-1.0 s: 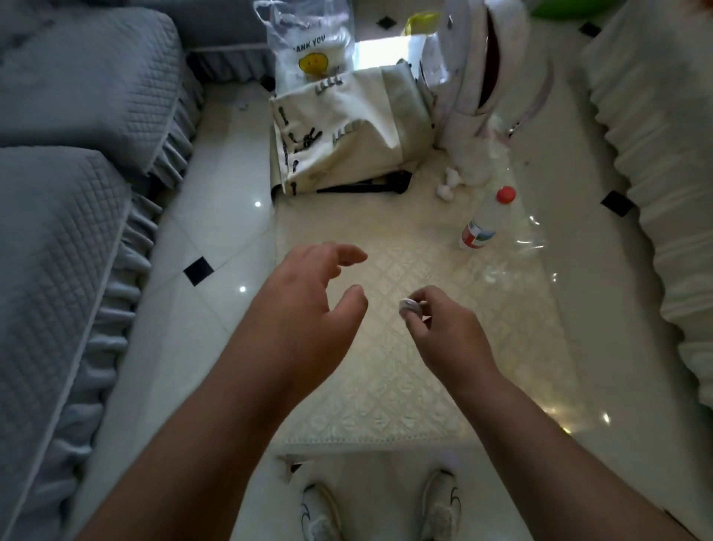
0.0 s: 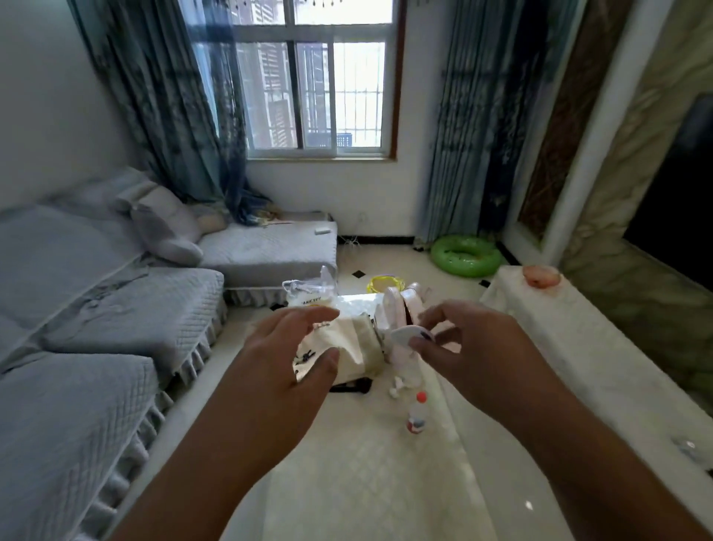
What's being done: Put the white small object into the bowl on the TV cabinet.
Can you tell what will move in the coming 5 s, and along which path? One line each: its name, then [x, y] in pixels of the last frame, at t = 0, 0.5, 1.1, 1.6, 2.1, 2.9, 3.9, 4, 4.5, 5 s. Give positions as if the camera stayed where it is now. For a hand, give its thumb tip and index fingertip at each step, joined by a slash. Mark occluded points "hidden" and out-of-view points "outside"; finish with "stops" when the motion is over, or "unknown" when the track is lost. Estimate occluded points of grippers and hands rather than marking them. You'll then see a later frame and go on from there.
small white round object: [410, 336] [436, 385] outside hidden hidden outside outside outside [681, 230] [609, 199]
left hand: [337, 356]/[344, 315] [316, 367]/[338, 322] outside unknown
right hand: [408, 342]/[418, 334] [428, 393]/[444, 384] outside unknown

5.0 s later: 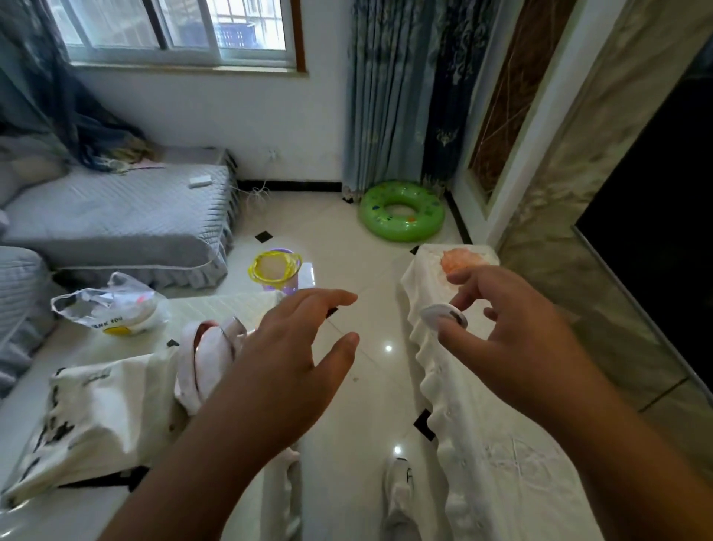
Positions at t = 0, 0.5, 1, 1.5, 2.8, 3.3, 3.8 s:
small white round object: [443, 317] [435, 165] [404, 125] [371, 91] [467, 69] [497, 108] [483, 200]
left hand: [356, 341]/[360, 300] [389, 174]/[386, 153] [361, 127]/[363, 112] [338, 85]/[342, 74] [439, 62]/[446, 59] [480, 94]/[491, 93] [487, 164]/[496, 163]
right hand: [429, 314]/[449, 311] [427, 166]/[439, 162] [399, 126]/[409, 124] [367, 91]/[375, 90] [463, 69]/[469, 70] [495, 107]/[499, 110] [482, 199]/[485, 200]

